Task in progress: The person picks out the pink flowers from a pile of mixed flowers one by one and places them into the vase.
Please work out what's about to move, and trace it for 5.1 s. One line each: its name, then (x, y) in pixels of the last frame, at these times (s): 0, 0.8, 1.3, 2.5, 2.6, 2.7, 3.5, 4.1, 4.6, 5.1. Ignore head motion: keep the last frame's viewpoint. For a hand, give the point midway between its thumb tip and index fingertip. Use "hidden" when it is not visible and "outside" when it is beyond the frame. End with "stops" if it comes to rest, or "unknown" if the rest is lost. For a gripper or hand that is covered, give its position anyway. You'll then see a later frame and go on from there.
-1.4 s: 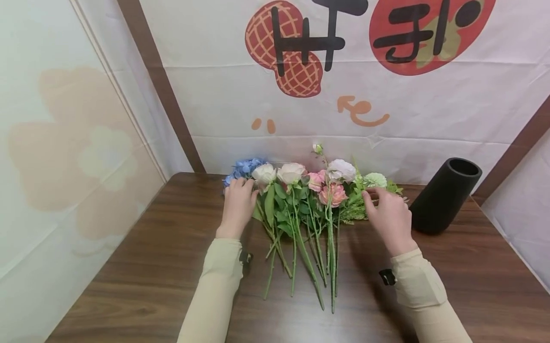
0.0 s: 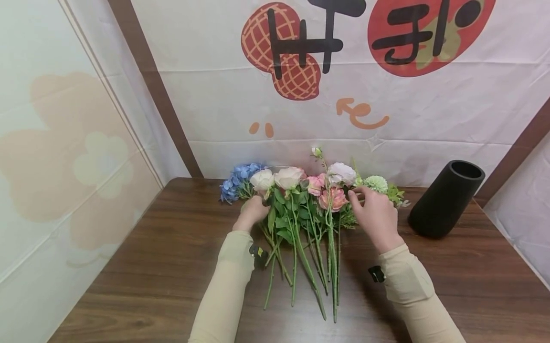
single pink rose: hidden (261, 185) (261, 178) (258, 157) (256, 155) (253, 154) (241, 141) (271, 142) (289, 149) (298, 153)
left hand: (257, 208) (256, 203) (255, 190) (251, 171) (249, 170) (248, 169) (244, 154) (274, 155) (290, 162) (300, 166)
right hand: (339, 191) (345, 190) (345, 190) (338, 188) (337, 187) (336, 186) (333, 176) (321, 173) (314, 179) (312, 183)

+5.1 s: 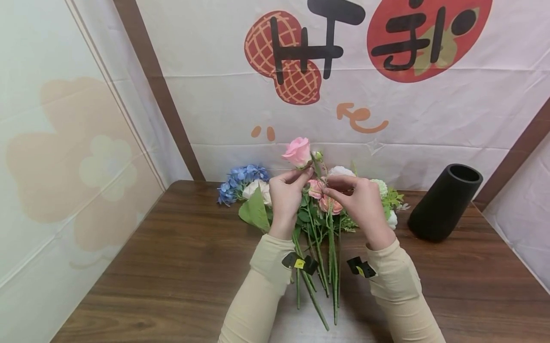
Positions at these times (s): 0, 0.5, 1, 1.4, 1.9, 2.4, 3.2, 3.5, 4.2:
single pink rose: (299, 155) (303, 156) (315, 148) (337, 131) (386, 109) (431, 90) (481, 81) (476, 91) (472, 97)
left hand: (300, 168) (303, 169) (263, 166) (240, 168) (226, 172) (216, 178) (204, 188) (201, 190) (196, 196)
right hand: (313, 185) (315, 187) (331, 176) (347, 161) (381, 143) (419, 124) (454, 118) (449, 126) (446, 134)

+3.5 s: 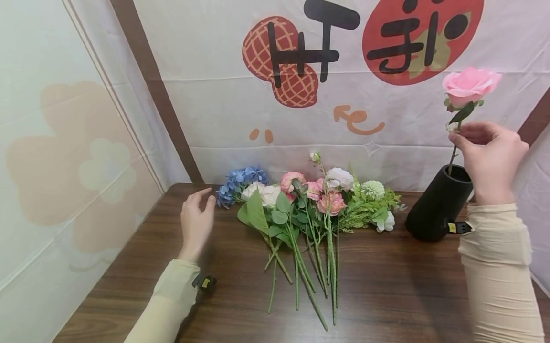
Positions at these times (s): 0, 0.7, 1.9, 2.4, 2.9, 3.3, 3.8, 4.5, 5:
single pink rose: (468, 93) (465, 99) (452, 123) (447, 127) (444, 127) (450, 128) (456, 139) (453, 157) (453, 157)
left hand: (200, 192) (196, 199) (188, 207) stops
right hand: (443, 127) (440, 136) (434, 157) (433, 159) (434, 151) (437, 153) (444, 163) (451, 166) (468, 154)

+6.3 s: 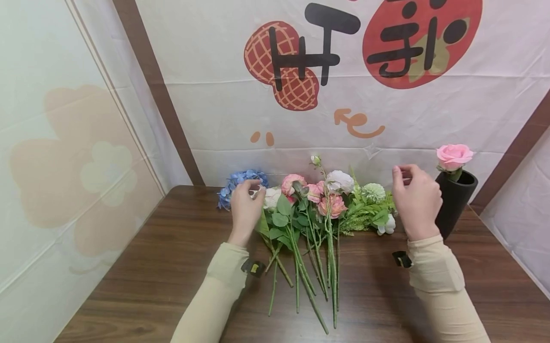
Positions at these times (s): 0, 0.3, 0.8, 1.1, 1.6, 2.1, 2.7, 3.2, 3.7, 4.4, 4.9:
pink peony sprig with bud: (311, 195) (311, 195) (311, 195) (311, 195) (311, 195) (311, 196) (310, 194) (309, 188) (304, 181) (294, 172) (286, 167)
left hand: (251, 185) (266, 186) (286, 191) (292, 196) (300, 202) (298, 204) (296, 201) (291, 194) (288, 187) (279, 177) (271, 172)
right hand: (385, 166) (367, 176) (353, 184) (350, 187) (350, 187) (349, 187) (347, 188) (347, 186) (343, 187) (336, 183) (330, 180)

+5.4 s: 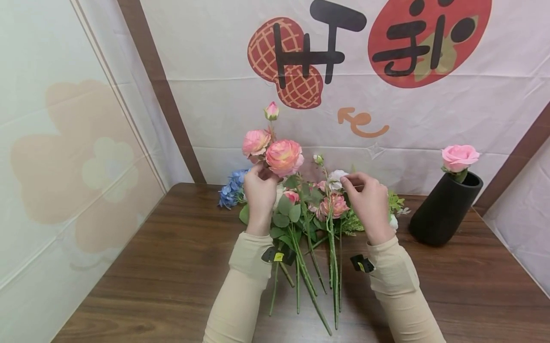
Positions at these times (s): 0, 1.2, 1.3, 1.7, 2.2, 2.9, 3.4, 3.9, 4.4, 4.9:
pink peony sprig with bud: (284, 164) (275, 162) (276, 163) (287, 166) (298, 170) (306, 174) (307, 175) (320, 167) (365, 140) (407, 118)
left hand: (267, 165) (262, 158) (265, 158) (280, 163) (291, 165) (296, 168) (297, 169) (285, 172) (254, 169) (242, 175)
right hand: (331, 179) (322, 176) (321, 176) (316, 179) (314, 185) (313, 192) (316, 192) (329, 181) (368, 158) (408, 142)

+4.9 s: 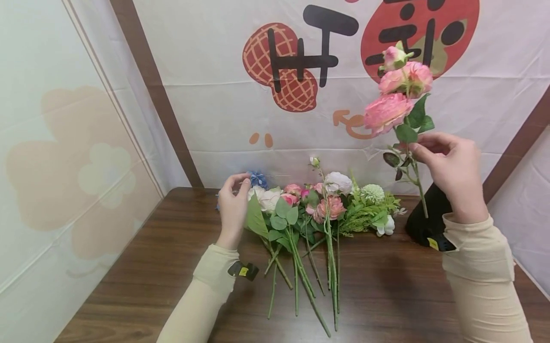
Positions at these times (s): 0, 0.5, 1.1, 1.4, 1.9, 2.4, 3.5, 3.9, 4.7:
pink peony sprig with bud: (399, 119) (438, 101) (461, 82) (466, 77) (459, 82) (442, 107) (436, 124) (450, 126) (454, 126)
left hand: (238, 178) (225, 184) (212, 194) (206, 199) (199, 203) (193, 206) (186, 209) stops
right hand: (401, 142) (434, 126) (456, 109) (460, 107) (454, 108) (443, 128) (439, 141) (448, 146) (454, 147)

